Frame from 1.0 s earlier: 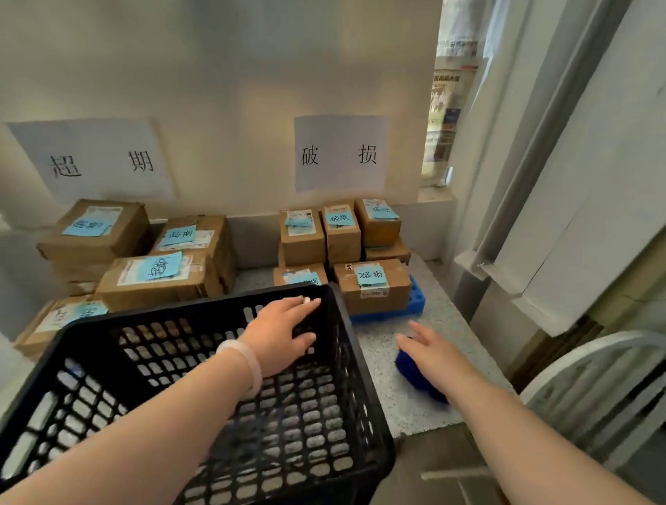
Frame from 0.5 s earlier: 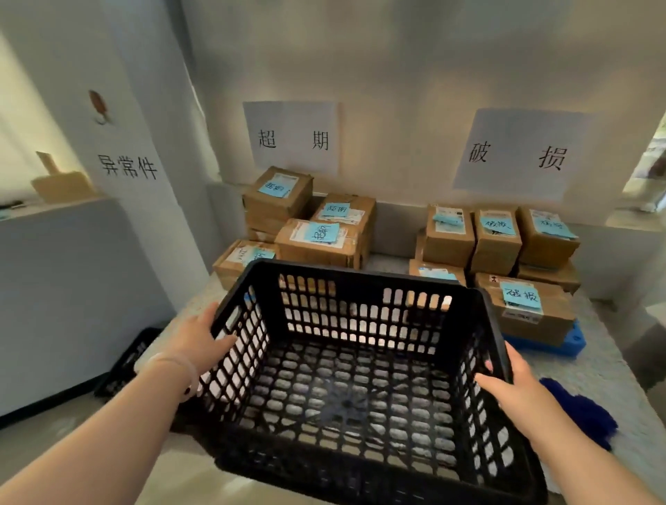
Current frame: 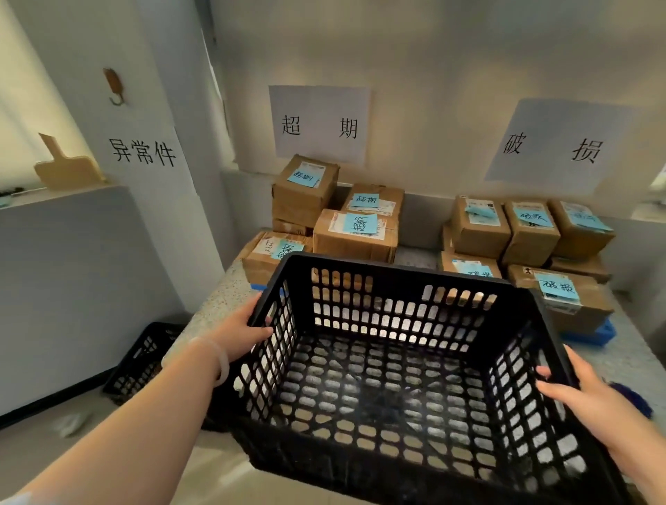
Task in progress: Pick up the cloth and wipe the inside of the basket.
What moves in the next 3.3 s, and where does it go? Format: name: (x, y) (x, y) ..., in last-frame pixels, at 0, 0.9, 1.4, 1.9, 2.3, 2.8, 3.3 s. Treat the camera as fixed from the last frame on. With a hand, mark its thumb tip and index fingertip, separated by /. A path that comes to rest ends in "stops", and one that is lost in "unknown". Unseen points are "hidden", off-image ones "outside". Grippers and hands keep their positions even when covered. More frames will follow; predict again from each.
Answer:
black plastic basket: (387, 383) outside outside (37, 296) (103, 313) (143, 319) (139, 319)
left hand: (267, 331)/(264, 295) outside outside outside (52, 300)/(55, 295) (103, 308)/(103, 300) (108, 318)/(106, 296)
right hand: (531, 380)/(548, 341) (140, 340)/(168, 300) (104, 273)/(121, 248) (128, 285)/(157, 279) (171, 304)/(191, 311) (194, 317)/(223, 311) (163, 309)/(196, 302)

